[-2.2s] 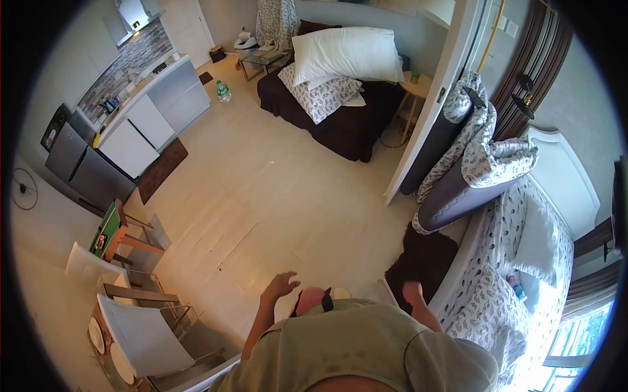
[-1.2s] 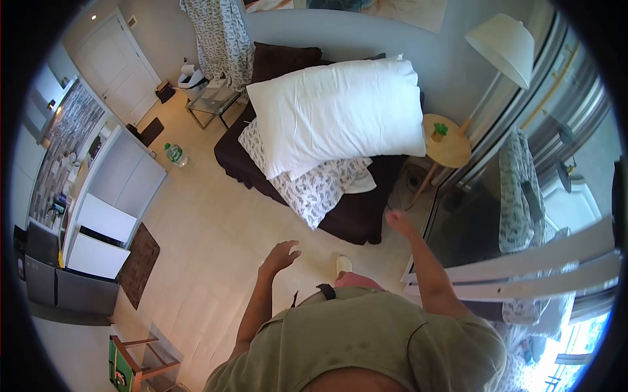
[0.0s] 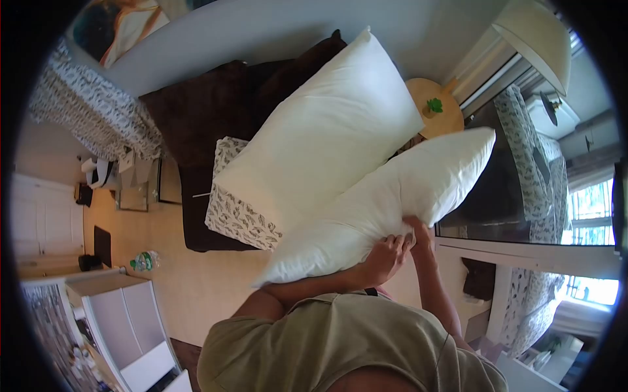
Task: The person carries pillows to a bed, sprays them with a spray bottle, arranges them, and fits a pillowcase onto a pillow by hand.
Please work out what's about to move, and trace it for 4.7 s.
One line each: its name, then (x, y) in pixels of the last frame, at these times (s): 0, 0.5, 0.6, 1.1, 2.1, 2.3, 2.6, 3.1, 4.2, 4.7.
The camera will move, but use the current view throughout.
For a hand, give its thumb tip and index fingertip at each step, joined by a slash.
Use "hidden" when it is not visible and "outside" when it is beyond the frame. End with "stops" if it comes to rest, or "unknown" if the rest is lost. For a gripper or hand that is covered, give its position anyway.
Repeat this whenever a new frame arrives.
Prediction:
large white pillow: (383, 206) (387, 281) (385, 293) (418, 318) (499, 363) (517, 360) (538, 344) (555, 328) stops
large white pillow: (319, 137) (342, 140) (352, 140) (469, 311) (556, 316) (567, 312) (580, 309) (586, 305) (570, 292) (570, 292)
blue spray bottle: hidden hidden hidden hidden hidden hidden hidden hidden (552, 250) (574, 287)
left hand: (394, 246)/(406, 227) (312, 114)/(290, 100) (324, 121)/(308, 114) (447, 325)/(455, 317) (555, 308)/(557, 305) (570, 304)/(571, 298) (585, 304)/(586, 296) (599, 291)/(598, 287) (560, 255)/(563, 251) (585, 278)/(583, 277)
right hand: (409, 221)/(410, 213) (412, 309)/(415, 309) (407, 328)/(410, 329) (423, 368)/(423, 367) (510, 387)/(509, 387) (532, 379)/(533, 382) (558, 360)/(558, 363) (565, 322)/(564, 318) (568, 299)/(571, 303) (586, 280)/(585, 280)

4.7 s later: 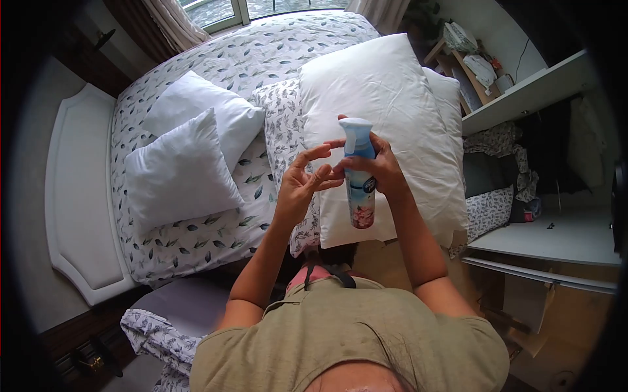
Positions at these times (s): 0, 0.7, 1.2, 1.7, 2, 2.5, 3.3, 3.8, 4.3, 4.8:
large white pillow: (446, 108) (446, 108) (446, 108) (446, 108) (446, 108) (446, 108) (446, 108) (428, 137) (366, 128) (357, 143)
large white pillow: (378, 127) (378, 127) (382, 135) (382, 123) (365, 149) (380, 125) (274, 95) stops
blue spray bottle: (359, 173) (409, 171) (411, 229) (428, 247) (389, 233) (428, 217) (430, 254) (441, 268) (430, 252) (388, 200)
left hand: (334, 171)/(330, 151) (336, 166)/(320, 165) (339, 113)/(341, 110) (376, 193)/(389, 176) (357, 217)/(363, 205) (321, 161)/(325, 147) (296, 147)/(286, 137) (432, 103)/(427, 95) (385, 219)/(396, 203) (337, 215)/(339, 210)
right hand: (346, 164)/(342, 120) (408, 138)/(410, 135) (401, 203)/(406, 201) (430, 232)/(433, 224) (374, 213)/(383, 210) (432, 186)/(439, 190) (435, 232)/(441, 237) (445, 250)/(453, 251) (427, 237)/(435, 234) (375, 181)/(389, 180)

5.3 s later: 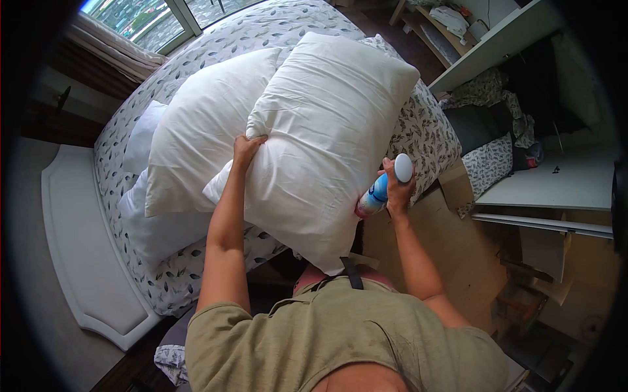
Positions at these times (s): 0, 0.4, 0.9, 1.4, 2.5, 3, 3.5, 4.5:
large white pillow: (319, 147) (279, 150) (234, 232) (149, 336) (135, 321) hidden hidden (101, 288)
blue spray bottle: (383, 188) (399, 144) (391, 136) stops
left hand: (263, 131)/(255, 133) (192, 215)/(169, 213) (163, 347)/(138, 352) (155, 334)/(127, 338) (129, 342)/(119, 338) unknown
right hand: (388, 157)/(395, 160) (411, 118)/(424, 129) (355, 114)/(344, 112) unknown

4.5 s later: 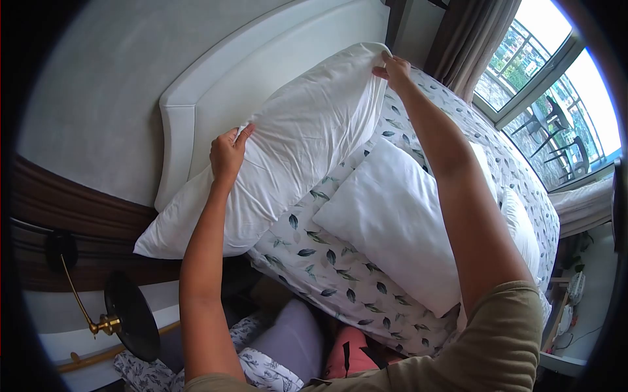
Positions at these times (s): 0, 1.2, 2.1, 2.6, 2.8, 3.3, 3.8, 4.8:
large white pillow: (280, 152) (287, 137) (299, 126) stops
large white pillow: (520, 230) (520, 230) (537, 301) (506, 283) (514, 290) (516, 289) (567, 288) (524, 321)
blue spray bottle: (506, 367) (506, 367) (506, 367) (506, 367) (501, 367) (521, 344) (534, 354) (518, 358)
left hand: (254, 121)/(240, 141) (279, 65)/(270, 73) (479, 284)/(482, 262) (471, 269)/(463, 262) (488, 297)/(466, 288) (494, 293)/(473, 293) (596, 275)/(597, 273) (480, 355)/(487, 353)
right hand: (381, 48)/(379, 53) (406, 218)/(405, 214) (505, 305)/(507, 302) (514, 367)/(508, 381) (512, 361)/(511, 376) (538, 335)/(535, 331) (554, 347)/(552, 340) (533, 350)/(532, 348)

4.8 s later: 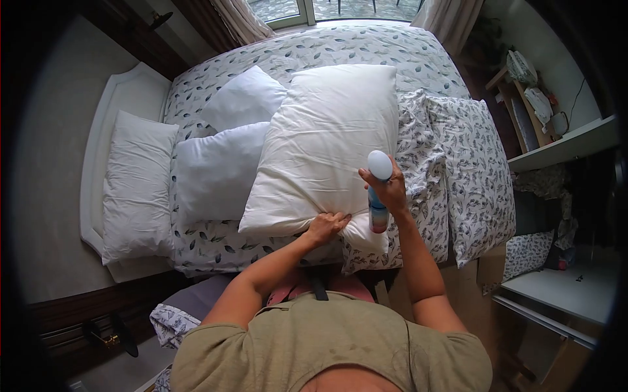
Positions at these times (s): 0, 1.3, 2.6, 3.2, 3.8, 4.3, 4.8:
large white pillow: (139, 188) (139, 188) (134, 194) (132, 200) (129, 230) (123, 235) (140, 206)
large white pillow: (329, 152) (246, 167) (177, 80) (178, 103) (152, 124) (139, 122) (137, 106)
left hand: (340, 222)/(351, 213) (179, 223)/(187, 221) (106, 200)/(98, 207) (103, 221)/(102, 223) (93, 273)/(93, 281) (91, 288)/(91, 297) (107, 243)/(104, 247)
right hand: (362, 169)/(369, 167) (292, 178)/(311, 170) (144, 49)/(142, 46) (143, 71)/(148, 69) (118, 98)/(125, 90) (104, 160)/(103, 157) (112, 142)/(115, 143)

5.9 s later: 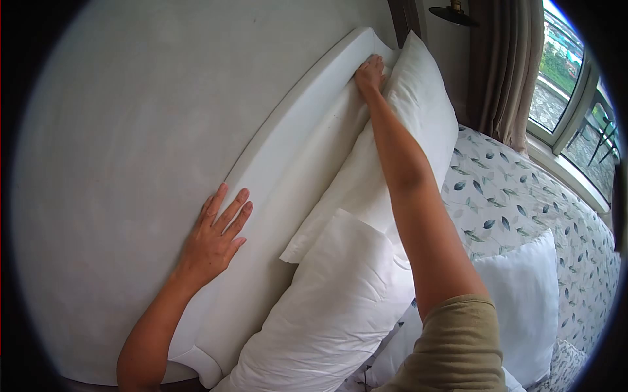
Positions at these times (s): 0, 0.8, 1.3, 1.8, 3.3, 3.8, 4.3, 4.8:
large white pillow: (329, 314) (329, 314) (329, 314) (309, 333) (318, 350) (318, 350) (318, 350) hidden
small white satin cushion: (394, 348) (394, 348) (394, 348) (394, 348) outside (499, 338) (504, 337) hidden
small white satin cushion: (518, 304) (518, 304) (518, 304) (518, 304) (518, 304) (518, 304) (540, 336) hidden
left hand: (241, 237)/(253, 203) (240, 234)/(253, 203) (240, 236)/(250, 210) (227, 370)/(226, 370) outside outside outside unknown
right hand: (365, 58)/(379, 51) (310, 186)/(307, 177) (341, 222)/(350, 211) (325, 207)/(328, 202) outside outside outside/(520, 391) unknown

